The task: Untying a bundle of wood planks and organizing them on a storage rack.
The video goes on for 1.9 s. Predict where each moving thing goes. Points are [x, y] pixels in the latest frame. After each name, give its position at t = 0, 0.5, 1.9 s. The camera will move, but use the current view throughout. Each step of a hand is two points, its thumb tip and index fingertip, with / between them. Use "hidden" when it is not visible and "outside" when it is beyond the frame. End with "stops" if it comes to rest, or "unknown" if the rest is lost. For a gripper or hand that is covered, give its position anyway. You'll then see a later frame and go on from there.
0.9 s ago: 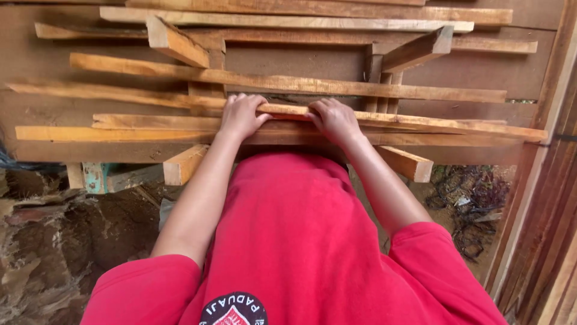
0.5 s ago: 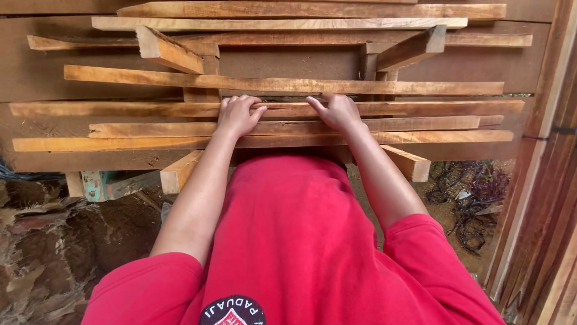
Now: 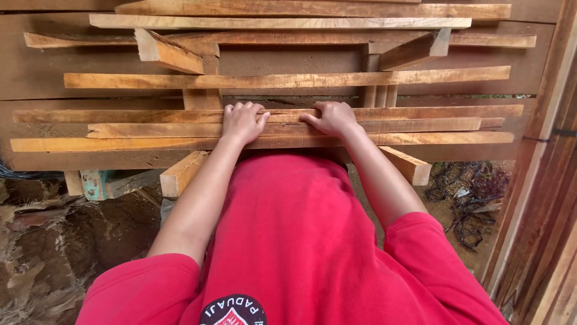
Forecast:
left hand: [265, 117]/[261, 112] [275, 113]/[261, 116] [282, 38]/[276, 30]
right hand: [304, 117]/[313, 112] [300, 119]/[314, 115] [308, 43]/[314, 41]

